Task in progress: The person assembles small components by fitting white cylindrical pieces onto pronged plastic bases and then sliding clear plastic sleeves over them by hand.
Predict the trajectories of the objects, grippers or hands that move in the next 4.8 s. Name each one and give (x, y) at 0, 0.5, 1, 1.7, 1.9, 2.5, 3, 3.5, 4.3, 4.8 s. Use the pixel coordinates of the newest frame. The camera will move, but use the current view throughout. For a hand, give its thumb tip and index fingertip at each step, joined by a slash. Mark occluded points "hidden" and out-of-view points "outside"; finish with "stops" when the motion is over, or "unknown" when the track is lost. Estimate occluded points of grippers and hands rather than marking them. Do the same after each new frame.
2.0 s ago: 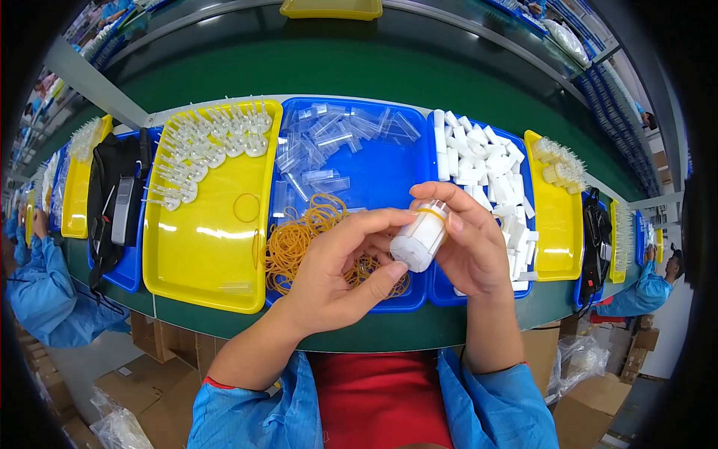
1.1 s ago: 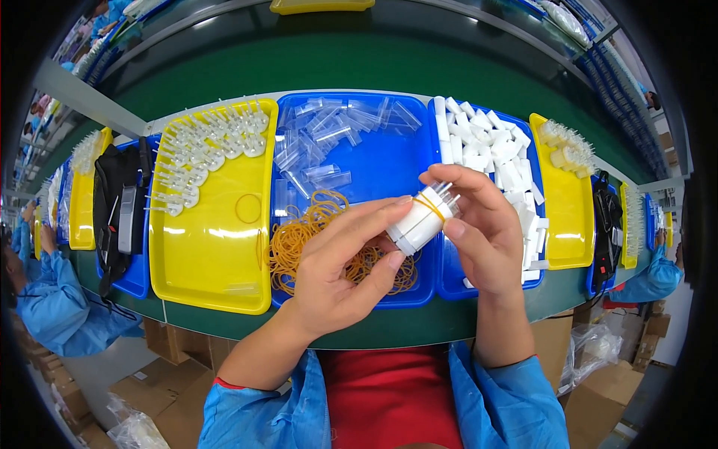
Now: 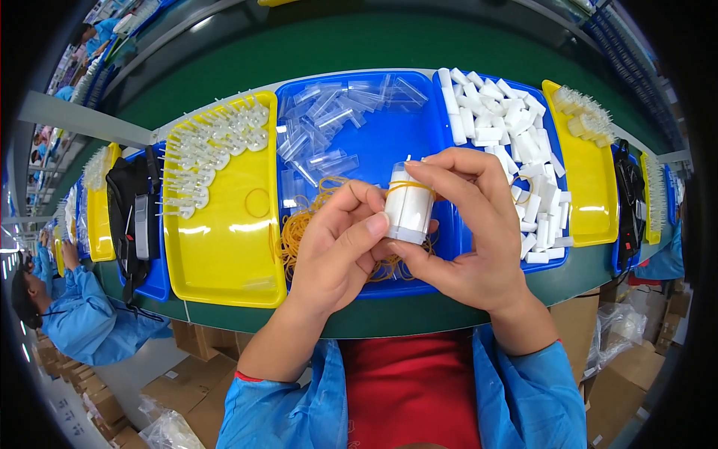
white cylindrical assembly with rubber band: (409, 203) (408, 206) (409, 205) (406, 210) (407, 210) (413, 215) (411, 214) (434, 244) (586, 130) hidden
left hand: (383, 218)/(382, 203) (380, 224)/(379, 204) (381, 224)/(377, 199) (388, 226)/(386, 183) (379, 221)/(388, 177) (383, 212)/(405, 182) (385, 215)/(405, 180) (412, 272)/(401, 197) (276, 227)/(253, 199) (265, 207)/(249, 194)
right hand: (405, 239)/(408, 171) (404, 244)/(416, 170) (407, 240)/(414, 175) (405, 240)/(411, 171) (399, 251)/(418, 154) (403, 250)/(410, 169) (404, 251)/(409, 174) (421, 282)/(416, 237) (573, 125)/(587, 106) (441, 232)/(432, 218)

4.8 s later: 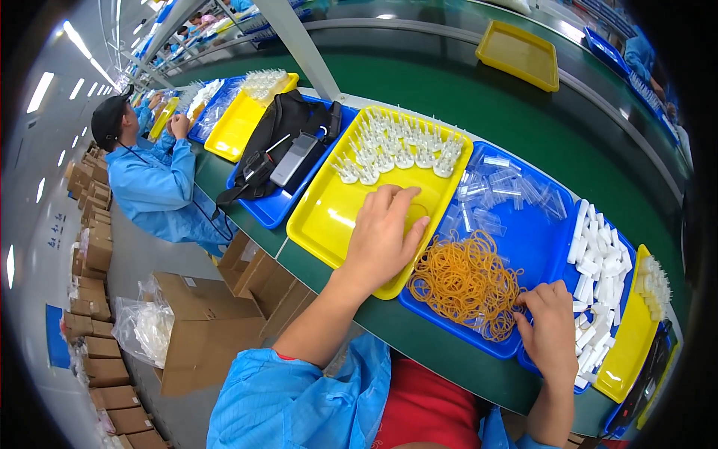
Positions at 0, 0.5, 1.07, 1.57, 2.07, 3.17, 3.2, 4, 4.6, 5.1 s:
pronged plastic base: (444, 166) (444, 166) (444, 166) (444, 166) (440, 164) (527, 264) (528, 266) (529, 271) stops
left hand: (422, 220)/(416, 201) (424, 221)/(423, 207) (422, 211)/(424, 200) (429, 179)/(427, 153) (444, 174)/(434, 159) (523, 273)/(533, 258) (523, 275)/(534, 259) (521, 278)/(529, 266) stops
right hand: (522, 318)/(524, 303) (521, 316)/(526, 311) (526, 299)/(529, 278) (528, 305)/(531, 289) (580, 313)/(588, 291) (571, 296)/(576, 285) (573, 297)/(578, 286) (567, 298)/(568, 287) (552, 301)/(554, 289) (552, 302)/(557, 285)

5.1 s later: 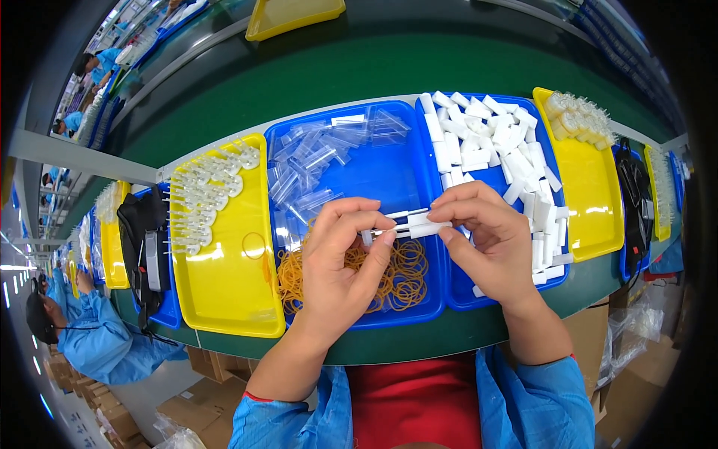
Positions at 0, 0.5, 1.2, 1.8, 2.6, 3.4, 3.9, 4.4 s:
pronged plastic base: (385, 229) (389, 229) (406, 221) (391, 222) stops
white cylindrical piece: (427, 226) (420, 226) (418, 225) (403, 233) (399, 232) (402, 237) stops
white cylindrical piece: hidden hidden hidden (475, 200) (448, 223) (454, 217) (451, 226) (439, 228)
left hand: (384, 237)/(388, 223) (393, 245)/(392, 219) (391, 249)/(407, 222) (379, 238)/(373, 200) (380, 242)/(382, 216) (377, 240)/(385, 226) (380, 240)/(388, 227) (385, 242)/(394, 230)
right hand: (445, 234)/(433, 218) (437, 234)/(425, 218) (446, 225)/(441, 207) (476, 208)/(477, 185) (454, 225)/(451, 211) (458, 220)/(455, 206) (456, 227)/(452, 216) (443, 233)/(451, 217)

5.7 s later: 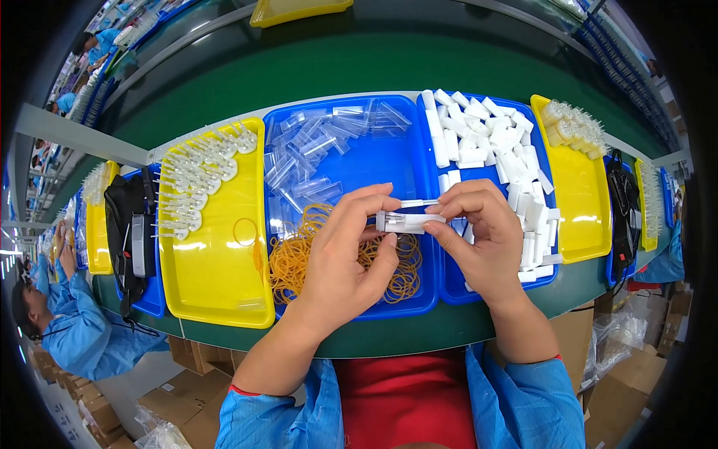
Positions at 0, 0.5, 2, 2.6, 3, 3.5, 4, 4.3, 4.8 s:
pronged plastic base: (396, 218) (408, 217) (389, 204) (392, 220) (393, 226) (394, 230) (391, 227) (392, 226) (395, 233)
white cylindrical piece: (424, 223) (426, 218) (400, 206) (404, 224) (407, 231) (408, 237) (406, 231) (407, 229) (411, 237)
white cylindrical piece: hidden hidden (468, 199) (459, 207) (461, 222) (438, 227) (437, 221) (436, 223) (441, 232)
left hand: (391, 235)/(397, 204) (403, 238)/(403, 199) (386, 229)/(388, 196) (387, 235)/(390, 213) (395, 234)/(392, 219) (396, 239)/(391, 225) (396, 236)/(392, 225) (397, 236)/(393, 225) (399, 241)/(397, 230)
right hand: (428, 227)/(443, 214) (433, 222)/(446, 212) (467, 209)/(467, 186) (456, 218)/(456, 194) (450, 230)/(458, 216) (443, 236)/(446, 225) (441, 225)/(442, 205) (439, 229)/(439, 208) (447, 236)/(447, 221)

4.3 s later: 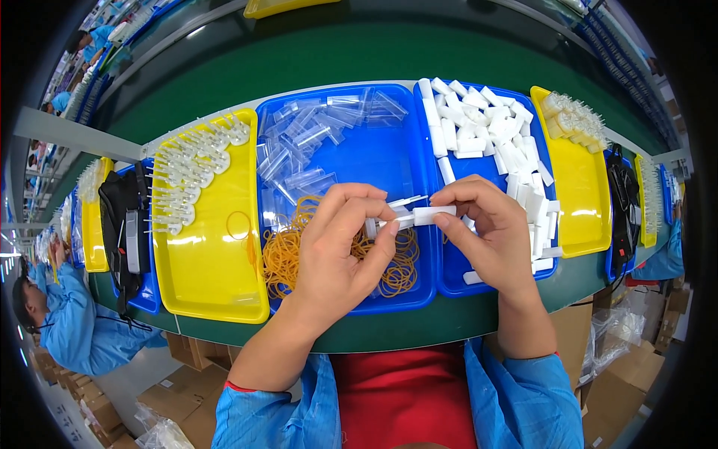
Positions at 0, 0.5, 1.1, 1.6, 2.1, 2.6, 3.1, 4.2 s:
pronged plastic base: (387, 218) (391, 224) (393, 227) (397, 224) (404, 217) (410, 215) (396, 212) (388, 207)
white cylindrical piece: (433, 214) (439, 224) (441, 223) (423, 222) (424, 217) (421, 220) (404, 211) (397, 208)
left hand: (392, 228)/(388, 216) (395, 233)/(393, 222) (399, 235)/(397, 223) (400, 236)/(398, 222) (393, 236)/(403, 195) (394, 233)/(404, 209) (379, 220)/(386, 195) (383, 228)/(388, 194)
right hand: (436, 220)/(436, 199) (444, 228)/(444, 212) (444, 226)/(451, 204) (438, 223)/(445, 210) (439, 220)/(444, 209) (427, 241)/(433, 204) (427, 228)/(440, 182) (453, 196)/(453, 178)

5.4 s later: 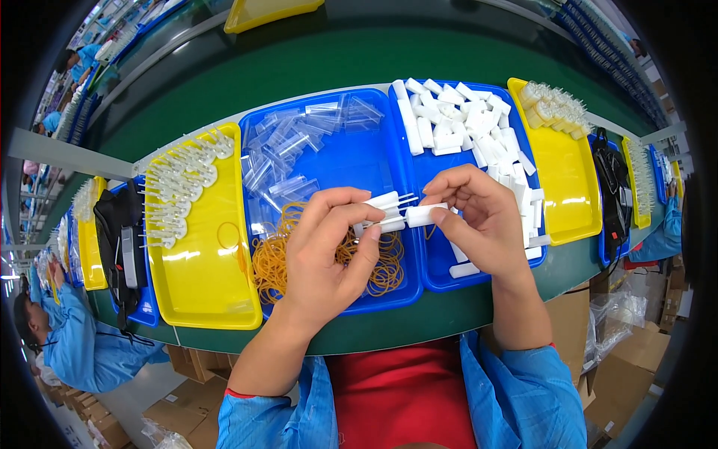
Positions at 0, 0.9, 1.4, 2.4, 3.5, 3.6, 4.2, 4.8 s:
white cylindrical piece: (425, 216) (414, 222) (415, 223) (408, 216) (391, 221) (388, 216) (382, 212) (388, 219)
white cylindrical piece: hidden hidden hidden hidden hidden hidden (455, 220) (447, 191)
left hand: (374, 229)/(376, 214) (379, 231)/(376, 221) (380, 232)/(377, 222) (379, 236)/(381, 209) (384, 236)/(375, 200) (378, 234)/(368, 194) (372, 232)/(368, 193) (374, 234)/(373, 199)
right hand: (434, 217)/(427, 193) (427, 224)/(427, 220) (430, 226)/(424, 220) (415, 223)/(417, 205) (409, 235)/(413, 208) (433, 216)/(438, 182) (453, 224)/(446, 201) (457, 195)/(448, 176)

